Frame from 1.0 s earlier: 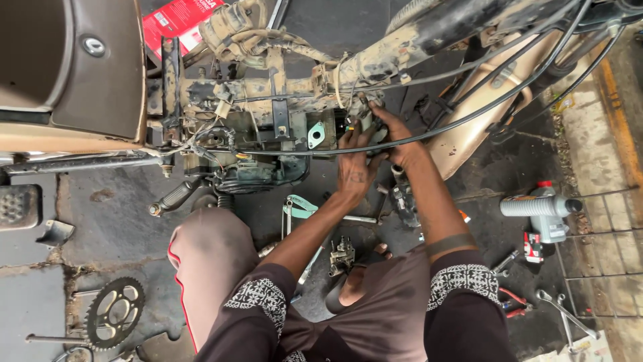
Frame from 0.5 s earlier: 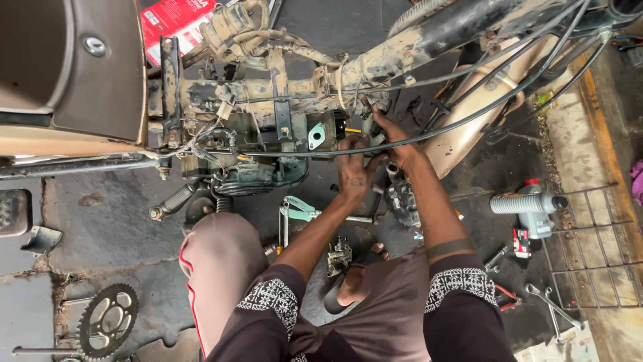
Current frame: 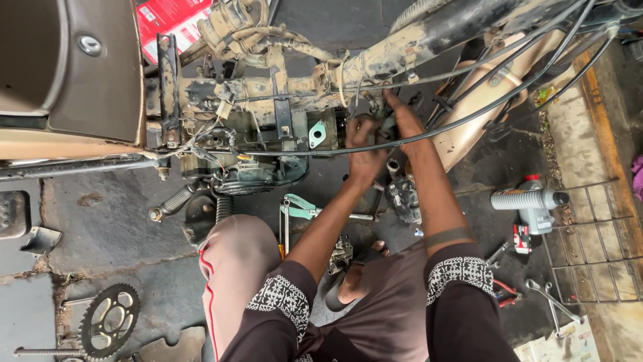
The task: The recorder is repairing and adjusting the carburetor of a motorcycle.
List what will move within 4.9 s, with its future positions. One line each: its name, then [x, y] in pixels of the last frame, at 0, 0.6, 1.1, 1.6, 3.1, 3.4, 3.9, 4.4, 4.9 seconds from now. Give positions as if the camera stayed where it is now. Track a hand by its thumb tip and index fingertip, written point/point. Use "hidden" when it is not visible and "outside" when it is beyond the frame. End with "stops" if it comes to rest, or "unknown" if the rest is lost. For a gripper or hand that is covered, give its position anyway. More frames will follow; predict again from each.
grey metal carburetor assembly with rubber hose: [378, 117] [373, 106] [364, 101] [369, 100] [370, 123] [372, 118] [390, 111] [370, 110] [368, 106]
left hand: [378, 135]/[380, 121] [388, 125]/[362, 108] [391, 103]/[378, 111] [388, 112]/[386, 114] [336, 179]/[339, 163] [320, 180]/[338, 161] [355, 171]/[364, 155] [355, 144]/[346, 117] [346, 134]/[324, 100]
right hand: [387, 88]/[376, 96] [381, 112]/[373, 114] [373, 114]/[366, 120] [372, 117]/[371, 119] [359, 134]/[361, 131] [360, 137]/[362, 131] [394, 101]/[396, 93] [386, 104]/[383, 102] [372, 115]/[373, 105]

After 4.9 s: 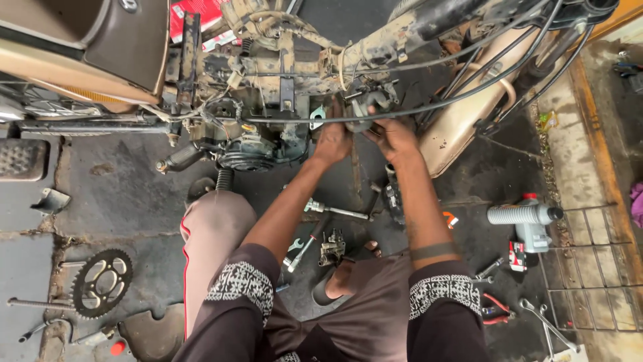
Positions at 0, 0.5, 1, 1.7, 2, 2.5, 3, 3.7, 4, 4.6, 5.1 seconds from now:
grey metal carburetor assembly with rubber hose: [371, 103] [371, 101] [366, 101] [358, 101] [357, 103] [360, 103] [358, 104] [362, 107] [363, 106] [369, 119] [369, 111]
left hand: [348, 128]/[331, 93] [347, 132]/[323, 98] [340, 125]/[339, 120] [337, 119]/[352, 124] [330, 110]/[343, 120] [334, 111]/[345, 121] [338, 117]/[337, 117] [342, 115]/[345, 119] [344, 115]/[347, 119] [347, 107]/[352, 107] [364, 105]/[366, 111]
right hand: [374, 111]/[376, 103] [352, 116]/[370, 107] [346, 109]/[366, 111] [349, 113]/[367, 114] [349, 118]/[373, 116] [351, 114]/[373, 93] [350, 123]/[374, 89] [355, 124]/[368, 97] [362, 128]/[366, 119] [365, 130]/[371, 102] [361, 133]/[375, 88]

